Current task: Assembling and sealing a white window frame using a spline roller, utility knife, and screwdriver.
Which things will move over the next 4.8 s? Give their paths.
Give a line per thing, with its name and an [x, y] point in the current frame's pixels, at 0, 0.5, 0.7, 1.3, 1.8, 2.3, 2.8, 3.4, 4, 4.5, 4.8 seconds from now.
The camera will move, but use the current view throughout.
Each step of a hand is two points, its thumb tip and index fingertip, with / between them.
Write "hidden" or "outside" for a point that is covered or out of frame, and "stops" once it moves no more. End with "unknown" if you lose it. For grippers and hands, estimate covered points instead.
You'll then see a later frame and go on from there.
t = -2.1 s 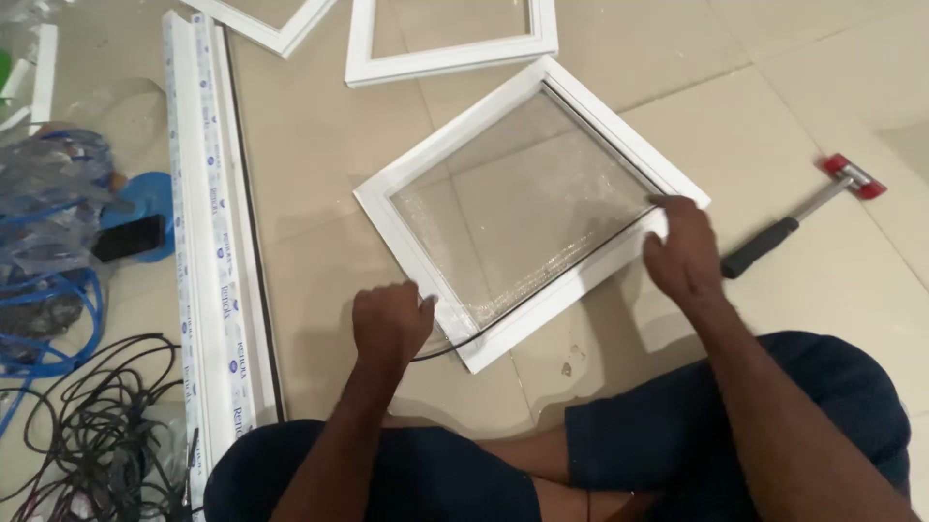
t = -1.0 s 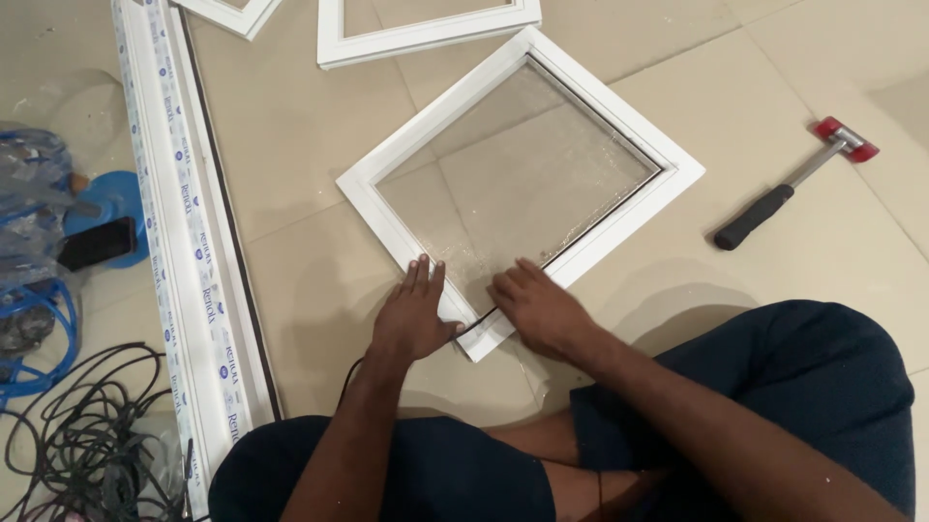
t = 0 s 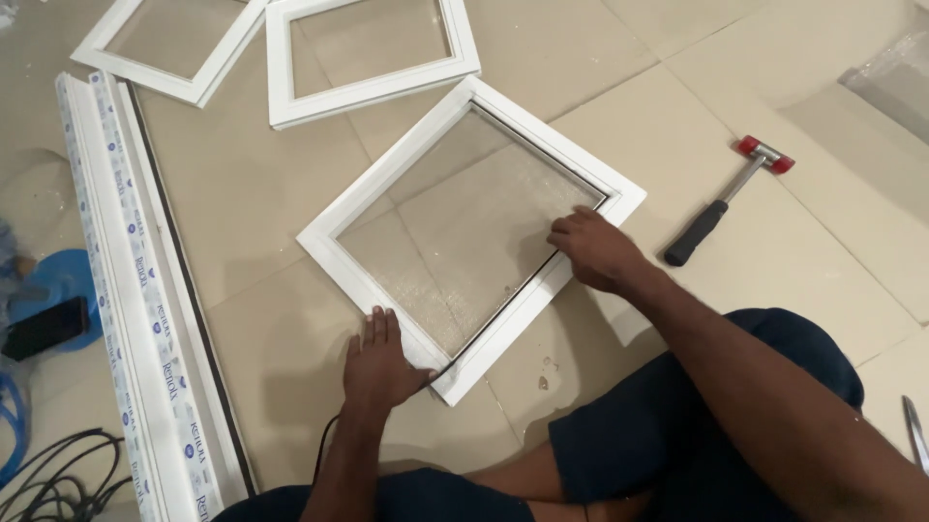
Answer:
white window frame with mesh screen: [470, 232] [470, 232] [470, 232] [470, 232] [470, 232] [481, 246] [485, 254] [478, 249] [483, 251] [454, 235] [448, 248]
black rubber spline cord: [464, 351] [465, 342] [462, 345] [446, 356] [430, 376] [459, 426] [480, 430] stops
left hand: [434, 373]/[385, 309] [436, 369]/[382, 307] [434, 369]/[380, 306] [426, 377]/[373, 309] [427, 377]/[372, 312] [380, 333]/[361, 306] [331, 305]/[314, 315] [327, 305]/[313, 301] [325, 303]/[311, 296] [325, 301]/[312, 297] [322, 318]/[312, 319]
right hand: [579, 246]/[554, 244] [613, 212]/[596, 212] [605, 208]/[580, 205] [492, 326]/[478, 317] [453, 390]/[436, 369] [503, 412]/[494, 403] [480, 435]/[456, 401] [467, 438]/[445, 403] [538, 337]/[524, 313] [849, 334]/[864, 291] [823, 436]/[846, 398]

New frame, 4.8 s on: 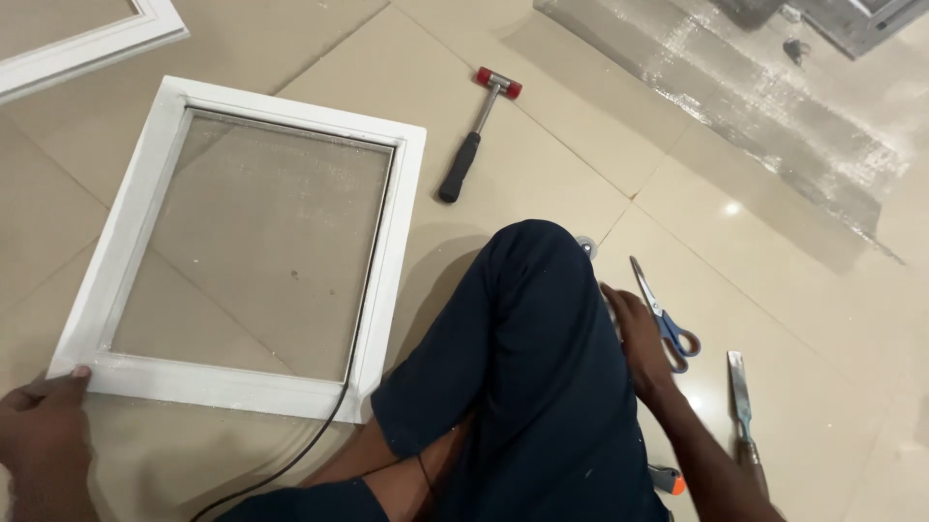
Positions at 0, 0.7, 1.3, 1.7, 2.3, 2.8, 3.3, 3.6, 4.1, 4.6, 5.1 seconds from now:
white window frame with mesh screen: [250, 249] [252, 245] [299, 227] [292, 228] [296, 225] [312, 220] [314, 228] [315, 220] [313, 215] [311, 217] [329, 215]
black two-wheeled spline roller: [595, 276] [697, 243] [401, 313] [322, 392] [320, 395] [303, 381] [122, 369] [46, 357] [223, 371] [169, 364] [157, 340]
left hand: [84, 377]/[69, 382] [73, 370]/[50, 376] [83, 365]/[75, 366] [60, 374]/[47, 387] [67, 369]/[54, 383] [86, 365]/[68, 379] [76, 374]/[54, 388] [62, 382]/[53, 387] [62, 377]/[18, 372] [94, 360]/[25, 359] [95, 359]/[25, 358]
right hand: [599, 322]/[606, 288] [691, 256]/[687, 260] [399, 336]/[421, 332] [330, 415]/[342, 385] [326, 415]/[340, 384] [311, 399]/[330, 374] [147, 384]/[156, 361] [71, 371]/[83, 347] [240, 382]/[250, 352] [204, 375]/[206, 357] [186, 353]/[192, 327]

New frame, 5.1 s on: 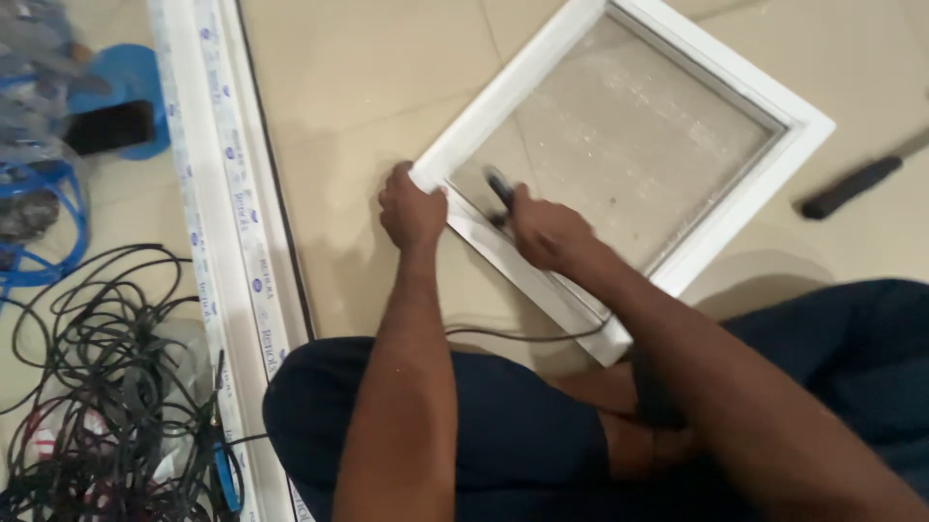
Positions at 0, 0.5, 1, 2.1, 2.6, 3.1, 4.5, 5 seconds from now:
white window frame with mesh screen: [617, 160] [589, 164] stops
black rubber spline cord: [559, 339] [559, 339] [576, 337] [470, 227] [447, 218] [456, 213] stops
black two-wheeled spline roller: [502, 199] [594, 294] [598, 292] [601, 300] [608, 306] [602, 310] [589, 307] [578, 289]
left hand: [442, 190]/[407, 165] [438, 186]/[390, 161] [565, 357]/[565, 337] [449, 204]/[433, 194] [416, 201]/[399, 196] [421, 191]/[407, 190] [420, 192]/[409, 195] [418, 188]/[414, 188]
right hand: [519, 220]/[526, 202] [618, 321]/[618, 302] [621, 322]/[621, 302] [627, 325]/[621, 302] [612, 329]/[636, 317] [601, 331]/[626, 313] [590, 328]/[613, 292] [582, 307]/[608, 273]

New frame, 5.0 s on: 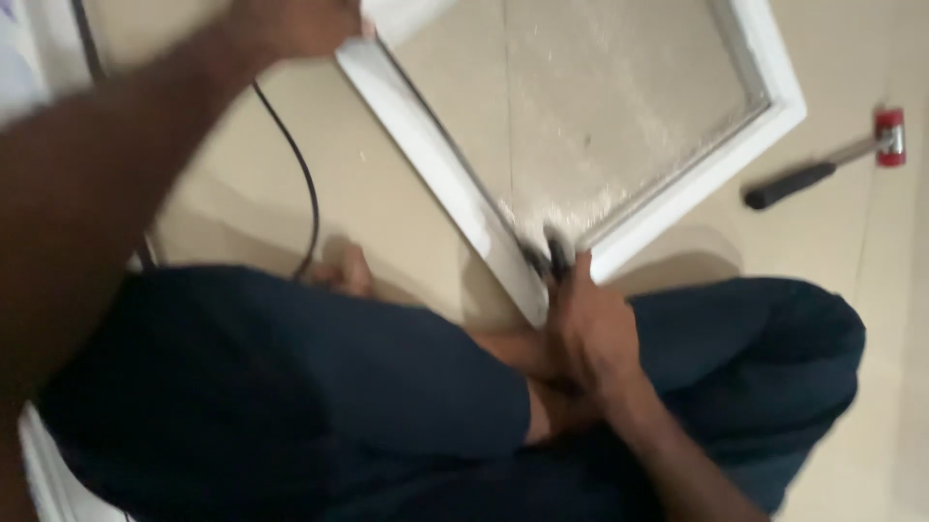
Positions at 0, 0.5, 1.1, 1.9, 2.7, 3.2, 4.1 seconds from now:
black two-wheeled spline roller: [553, 258] [531, 243] [524, 219] [466, 117] [461, 97] [458, 85] [551, 226]
left hand: [373, 29]/[363, 26] [383, 36]/[351, 23] [389, 33]/[357, 16] [379, 33]/[363, 14] [373, 30]/[374, 7] [361, 14]/outside [384, 30]/[363, 10]
right hand: [554, 281]/[593, 251] [531, 269]/[551, 265] [512, 234]/[540, 218] [455, 160]/[483, 128] [438, 126]/[466, 99] [432, 122]/[457, 99] [541, 259]/[568, 234]

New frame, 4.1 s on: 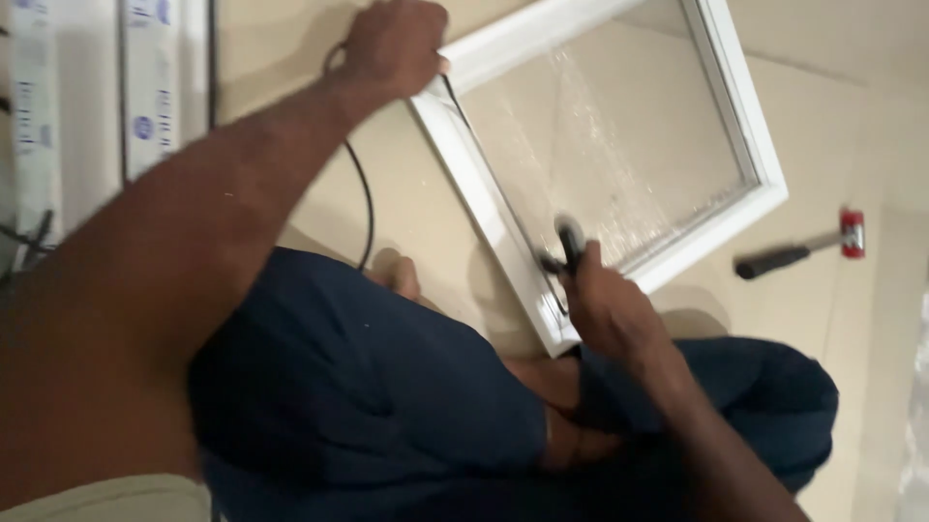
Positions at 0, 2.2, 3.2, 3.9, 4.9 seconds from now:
black rubber spline cord: [459, 104] [345, 184] stops
black two-wheeled spline roller: [566, 252] [760, 373] hidden hidden hidden
blue-handled scissors: hidden [754, 477] hidden [610, 354] [598, 340]
left hand: [448, 66]/[431, 47] [675, 291]/[698, 271] [749, 444]/[720, 399] [596, 340]/[608, 335] [586, 330]/[597, 326]
right hand: [565, 279]/[589, 260] [723, 491]/[753, 491] unknown

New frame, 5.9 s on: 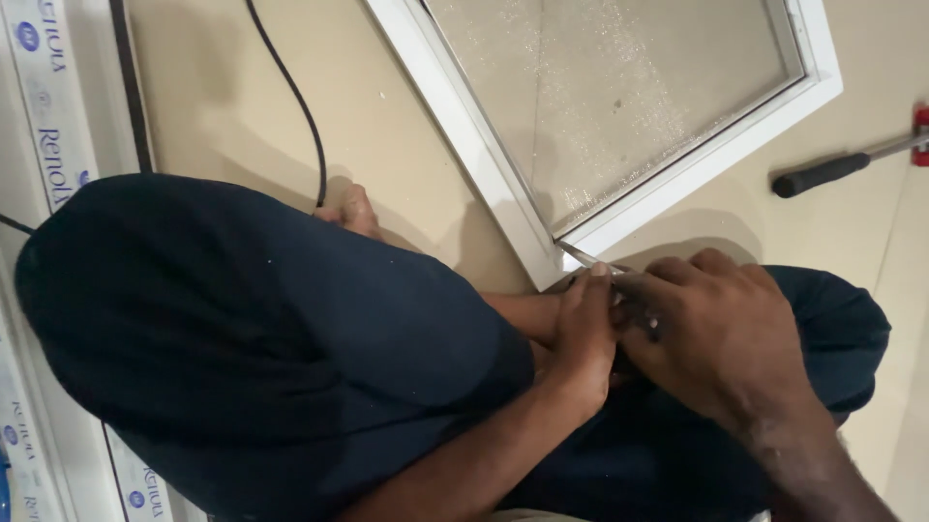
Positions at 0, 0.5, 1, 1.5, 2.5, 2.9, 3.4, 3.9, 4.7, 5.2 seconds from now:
white window frame with mesh screen: [610, 65] [610, 65] [610, 65] [610, 65] [610, 65] [610, 65] [658, 79] [618, 74] [625, 39] [634, 65]
blue-handled scissors: [617, 274] [617, 272] [617, 272] [614, 268] [860, 329] hidden hidden hidden hidden hidden
left hand: [598, 270]/[630, 275] [596, 264]/[627, 266] [598, 264]/[629, 268] [597, 260]/[630, 264] [648, 301]/[667, 315] [716, 333]/[712, 320] outside outside [542, 70]/[496, 85] [577, 140]/[530, 168]
right hand: [623, 329]/[621, 282] [629, 332]/[621, 278] [630, 332]/[629, 284] [627, 326]/[628, 279] [791, 357]/[823, 315] [671, 333]/[691, 312] [644, 270]/[667, 249] [733, 167]/[766, 163] [789, 172]/[806, 179] outside

